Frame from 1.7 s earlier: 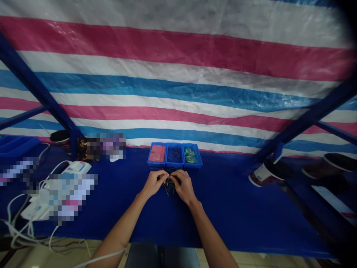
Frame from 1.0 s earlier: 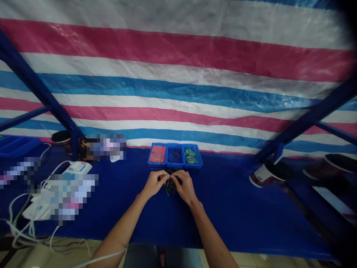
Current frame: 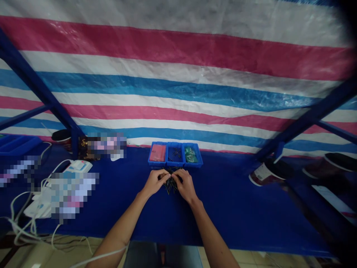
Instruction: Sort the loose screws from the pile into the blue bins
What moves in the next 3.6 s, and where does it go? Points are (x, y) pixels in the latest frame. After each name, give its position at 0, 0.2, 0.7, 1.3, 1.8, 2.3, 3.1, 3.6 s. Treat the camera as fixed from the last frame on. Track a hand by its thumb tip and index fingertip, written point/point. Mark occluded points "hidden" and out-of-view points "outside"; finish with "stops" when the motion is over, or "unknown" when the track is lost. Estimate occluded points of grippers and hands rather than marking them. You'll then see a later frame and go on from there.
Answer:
left hand: (170, 175)/(170, 179) (171, 175)/(170, 180) (170, 174)/(169, 181) (170, 175)/(169, 182) (170, 174)/(169, 180) (166, 170)/(166, 177) (168, 172)/(156, 178) (168, 172)/(159, 179)
right hand: (173, 174)/(172, 178) (173, 174)/(171, 176) (173, 175)/(171, 178) (173, 175)/(171, 180) (174, 172)/(175, 182) (175, 169)/(173, 169) (182, 175)/(181, 175) (182, 173)/(180, 175)

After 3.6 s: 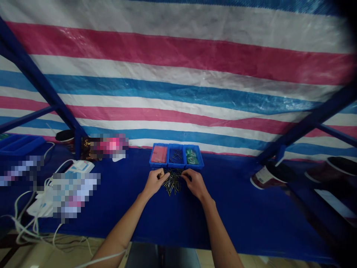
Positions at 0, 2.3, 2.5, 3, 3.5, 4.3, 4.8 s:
left hand: (169, 173)/(160, 179) (169, 173)/(172, 171) (169, 173)/(171, 170) (171, 175)/(173, 171) (171, 175)/(171, 179) stops
right hand: (184, 174)/(182, 176) (162, 207)/(164, 213) (179, 173)/(176, 177) (174, 176)/(171, 177) stops

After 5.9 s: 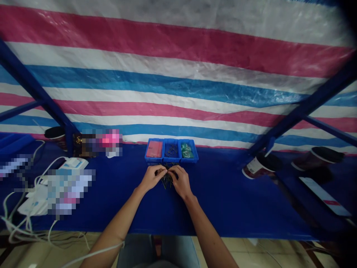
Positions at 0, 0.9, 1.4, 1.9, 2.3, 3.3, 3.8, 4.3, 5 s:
right hand: (170, 171)/(168, 172) (171, 170)/(170, 176) (171, 171)/(168, 174) (171, 171)/(167, 172) (170, 171)/(167, 172) (170, 172)/(167, 172) (171, 171)/(167, 173) (171, 171)/(170, 173) (172, 170)/(174, 180)

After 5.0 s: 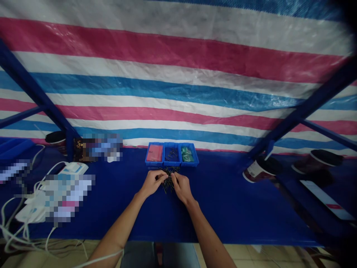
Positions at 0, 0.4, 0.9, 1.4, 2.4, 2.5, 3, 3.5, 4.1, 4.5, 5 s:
small dark screw: (170, 175) (178, 158) hidden hidden hidden hidden hidden hidden hidden hidden hidden
small dark screw: hidden hidden hidden hidden (175, 171) (171, 170) (167, 173) stops
left hand: (168, 174)/(168, 179) (163, 168)/(164, 174) (163, 169)/(165, 174) (164, 169)/(165, 175) (164, 169)/(166, 171) (164, 169)/(166, 172) (167, 173)/(167, 179) (166, 172)/(164, 181) (166, 172)/(160, 183) (167, 172)/(165, 180) (167, 173)/(168, 177)
right hand: (172, 174)/(175, 183) (179, 159)/(176, 160) (185, 171)/(182, 172) (181, 173)/(178, 174) (178, 171)/(176, 173) (174, 170)/(171, 173) (169, 175)/(166, 175) (169, 174)/(166, 177) (170, 174)/(168, 179) (170, 174)/(168, 177) (170, 174)/(167, 174)

